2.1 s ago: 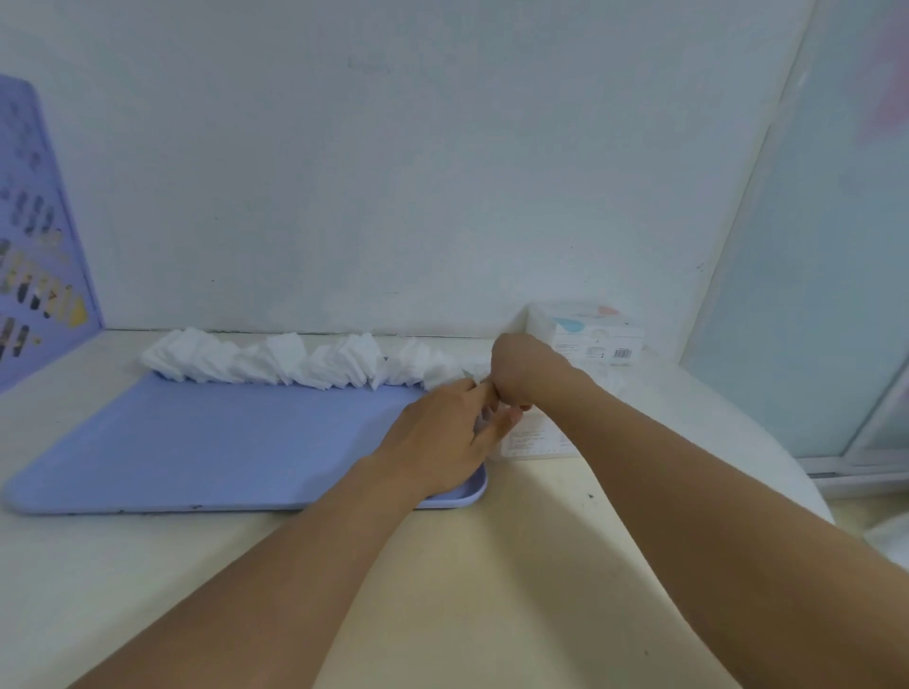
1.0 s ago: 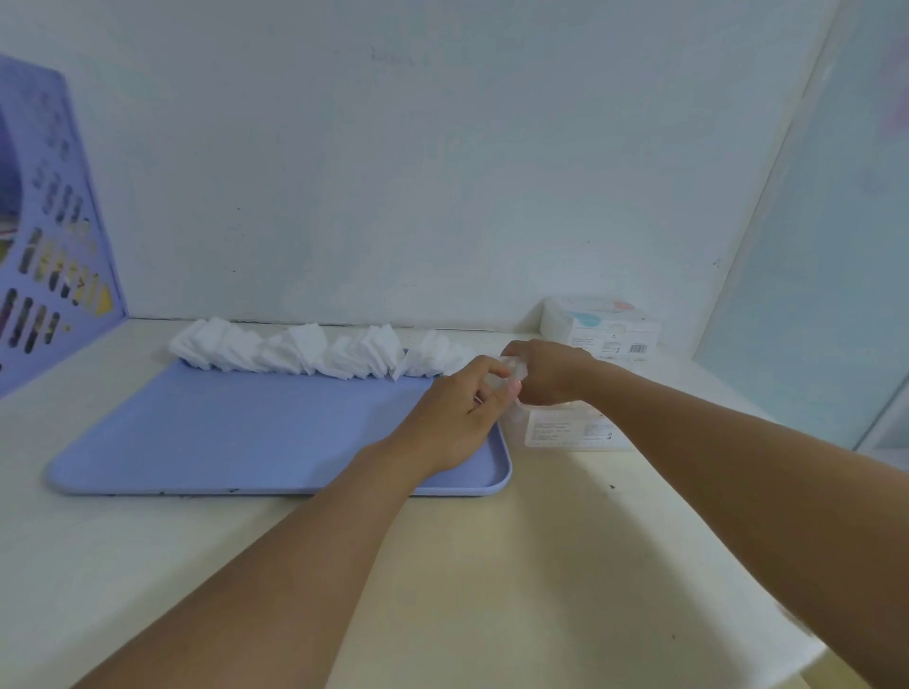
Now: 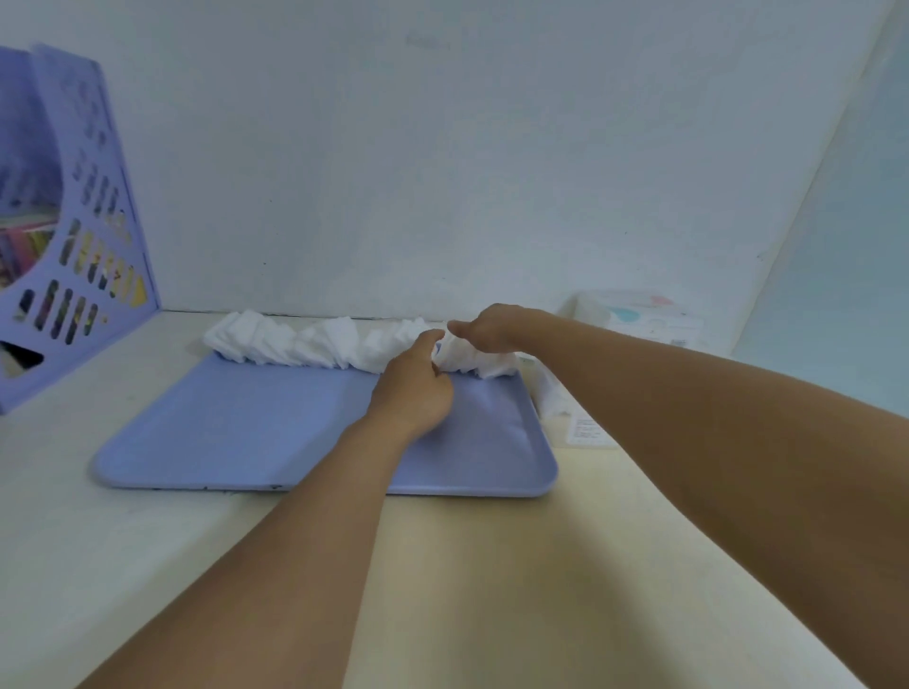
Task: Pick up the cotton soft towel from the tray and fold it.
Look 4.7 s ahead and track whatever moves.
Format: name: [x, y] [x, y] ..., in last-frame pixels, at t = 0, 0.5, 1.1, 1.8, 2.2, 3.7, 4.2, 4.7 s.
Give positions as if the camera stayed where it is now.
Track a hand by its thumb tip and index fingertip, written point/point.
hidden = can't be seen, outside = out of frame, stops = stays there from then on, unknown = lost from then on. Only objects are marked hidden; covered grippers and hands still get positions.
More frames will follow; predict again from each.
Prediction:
bunch of white cotton towel squares: [480, 358] [477, 359] [479, 364] [477, 343] [451, 398] [454, 357] [459, 370] [460, 383]
left hand: [435, 374]/[441, 332] [441, 384]/[442, 354] [442, 390]/[450, 383] [478, 323]/[478, 329] [442, 402]/[437, 391] [429, 372]/[446, 368] [452, 379]/[483, 368] [452, 381]/[481, 371]
right hand: [450, 319]/[481, 330] [433, 346]/[477, 343] [461, 359]/[474, 357] [467, 346]/[483, 327] [454, 382]/[461, 389] [479, 327]/[473, 325] [468, 348]/[462, 343] [468, 362]/[450, 357]

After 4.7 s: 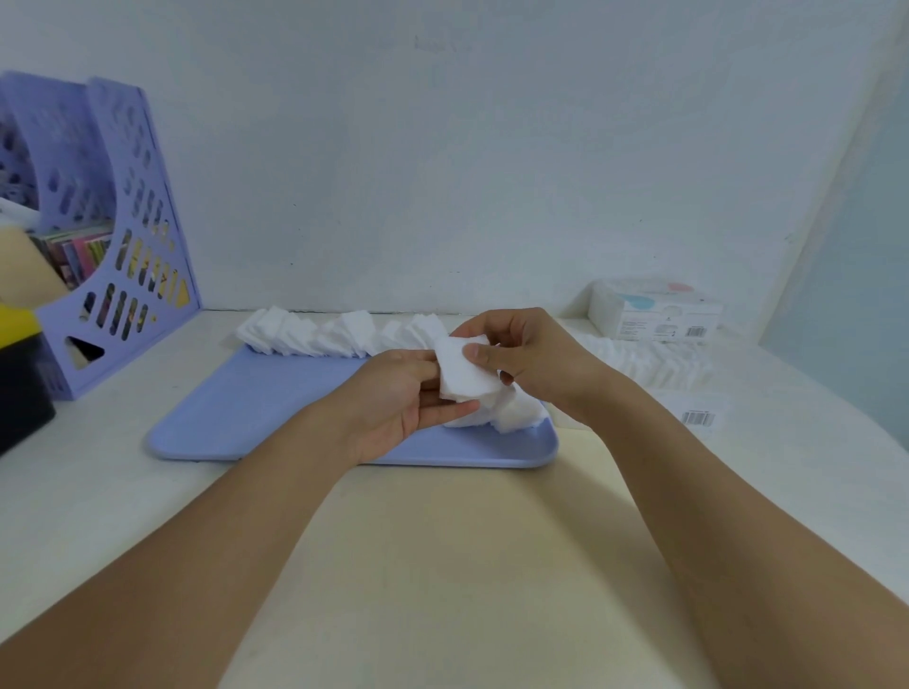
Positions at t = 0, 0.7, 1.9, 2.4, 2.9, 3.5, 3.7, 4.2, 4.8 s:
bunch of white cotton towel squares: [464, 368] [463, 363] [422, 371] [417, 368] [457, 358] [455, 364] [457, 362] [455, 355] [449, 350]
left hand: [456, 366]/[484, 357] [453, 335]/[485, 341] [435, 345]/[435, 335] [424, 346]/[425, 345] [435, 331]/[458, 328] [445, 334]/[469, 333] [430, 330]/[466, 337] [429, 325]/[469, 332] [442, 343]/[462, 323]
right hand: [473, 348]/[456, 344] [460, 345]/[445, 334] [477, 340]/[497, 341] [471, 382]/[482, 346] [487, 349]/[472, 302] [468, 370]/[461, 318] [463, 363]/[468, 315] [457, 353]/[465, 326] [455, 347]/[462, 336]

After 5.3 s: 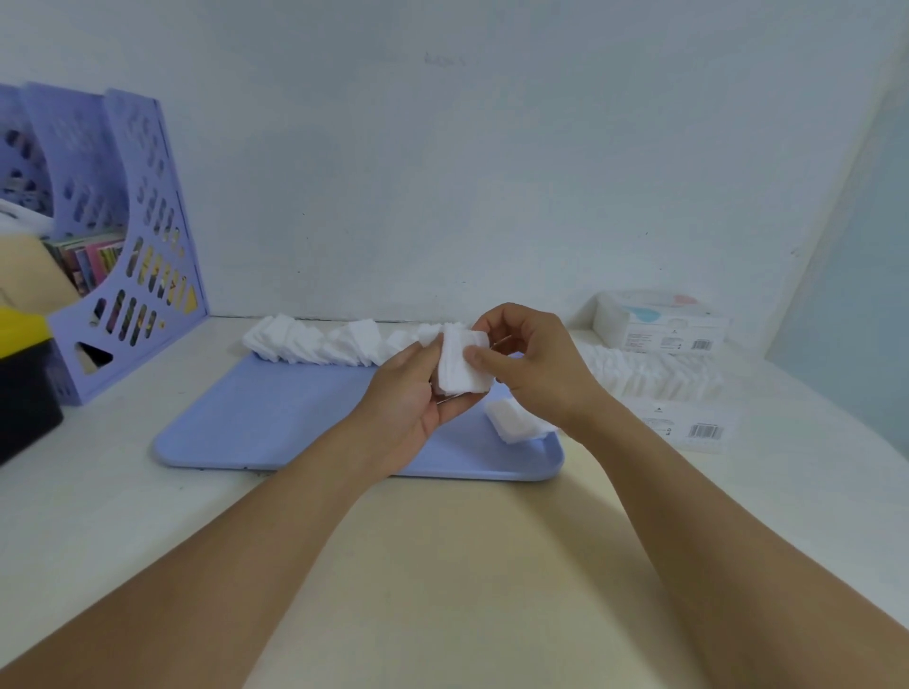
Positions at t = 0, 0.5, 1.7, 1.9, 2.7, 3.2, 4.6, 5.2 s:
bunch of white cotton towel squares: [462, 361] [463, 367] [466, 373] [467, 371] [444, 352] [453, 352] [444, 361] [442, 359]
left hand: [450, 339]/[477, 338] [448, 365]/[471, 347] [469, 363]/[493, 354] [467, 364]/[493, 355] [455, 368]/[462, 337] [430, 349]/[451, 335] [448, 353]/[450, 334] [457, 352]/[451, 337]
right hand: [472, 352]/[478, 345] [490, 349]/[479, 341] [474, 360]/[471, 344] [468, 359]/[475, 340] [449, 358]/[457, 367] [463, 353]/[470, 363] [460, 364]/[446, 365] [452, 370]/[450, 375]

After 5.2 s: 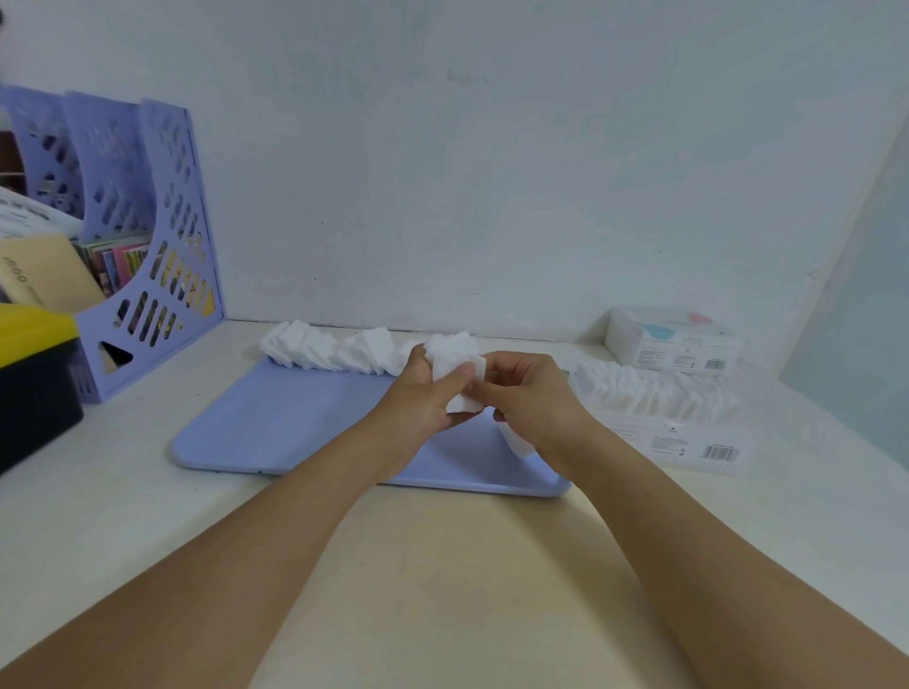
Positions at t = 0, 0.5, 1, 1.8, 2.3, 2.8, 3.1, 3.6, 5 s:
bunch of white cotton towel squares: [456, 371] [469, 358] [474, 374] [482, 388] [473, 386] [468, 379] [469, 377] [469, 373] [481, 410]
left hand: [471, 364]/[465, 349] [457, 315]/[517, 344] [486, 358]/[511, 354] [469, 349]/[514, 365] [482, 347]/[508, 350] [483, 356]/[502, 355] [470, 369]/[496, 358] [465, 337]/[499, 359] [510, 443]/[523, 407]
right hand: [466, 382]/[464, 387] [430, 395]/[463, 297] [435, 414]/[451, 313] [440, 408]/[450, 310] [472, 368]/[459, 315] [478, 364]/[462, 329] [487, 379]/[465, 327] [468, 372]/[468, 321] [506, 427]/[448, 370]

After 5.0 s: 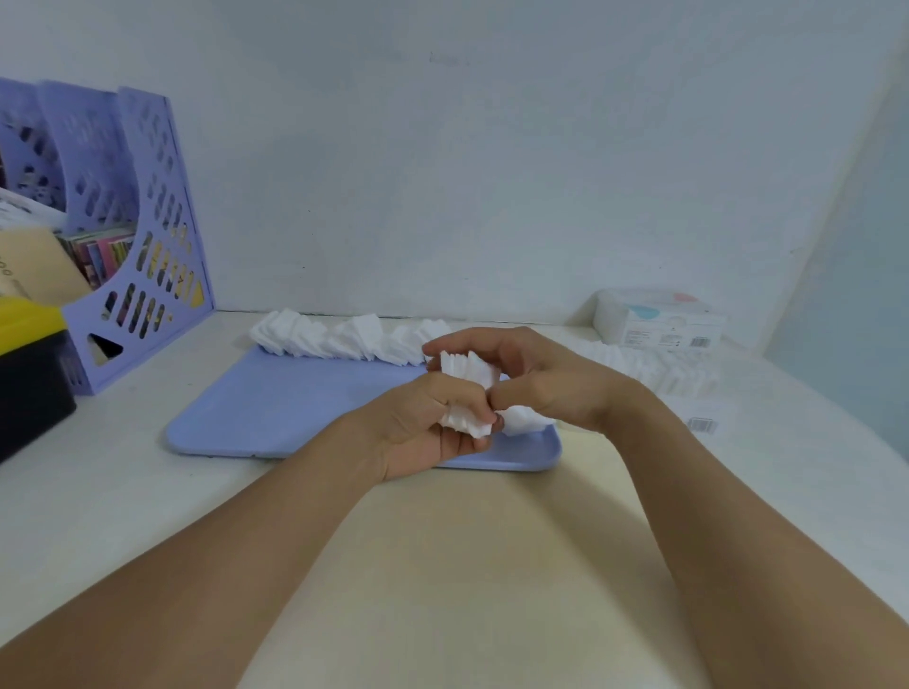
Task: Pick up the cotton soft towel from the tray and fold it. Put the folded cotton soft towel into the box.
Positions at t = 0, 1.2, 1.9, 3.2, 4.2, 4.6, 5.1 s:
small stack of white cotton towel squares: [525, 420] [525, 420] hidden [371, 334] [385, 333] [440, 360] [448, 352]
small stack of white cotton towel squares: hidden [435, 341] [435, 341] [435, 341] [450, 308] [469, 335] [460, 353]
left hand: [496, 419]/[508, 385] [617, 406]/[607, 405] [589, 353]/[587, 339] [373, 328]/[381, 328] [387, 335]/[389, 328] [430, 338]/[449, 340] [431, 353]/[452, 347]
right hand: [492, 405]/[435, 352] [671, 398]/[708, 380] [649, 328]/[680, 294] [432, 322]/[445, 291] [436, 295]/[442, 301] [459, 329]/[463, 306] [443, 347]/[451, 328]

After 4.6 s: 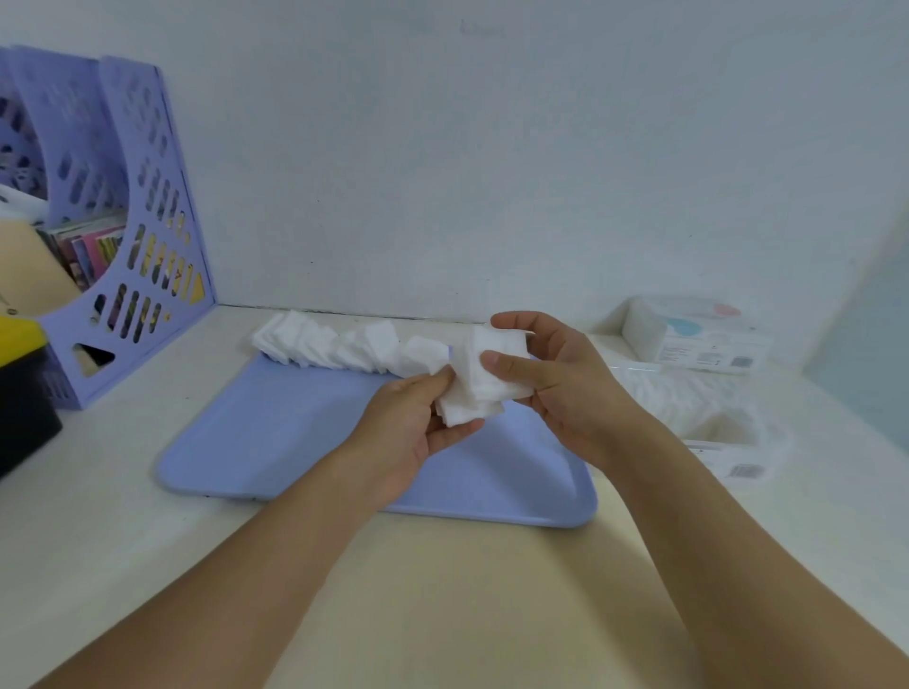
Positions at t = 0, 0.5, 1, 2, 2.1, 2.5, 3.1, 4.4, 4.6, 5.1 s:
small stack of white cotton towel squares: [466, 398] [474, 387] [473, 382] [482, 384] [481, 374] [595, 349] [703, 422] hidden hidden hidden
small stack of white cotton towel squares: [497, 362] [485, 381] [480, 379] [486, 381] [483, 371] [594, 348] [703, 422] hidden hidden hidden
left hand: [453, 364]/[474, 366] [453, 381]/[477, 372] [438, 364]/[465, 365] [473, 371]/[499, 364] [485, 375]/[517, 384] [599, 338]/[579, 280] [674, 455]/[652, 452] [391, 361]/[400, 356] [331, 380]/[338, 345] [354, 380]/[345, 332]
right hand: [487, 359]/[491, 329] [468, 378]/[476, 353] [468, 385]/[484, 359] [482, 337]/[488, 303] [474, 321]/[477, 300] [594, 330]/[583, 345] [689, 410]/[727, 408] [450, 376]/[465, 339] [377, 384]/[415, 325] [421, 365]/[419, 354]

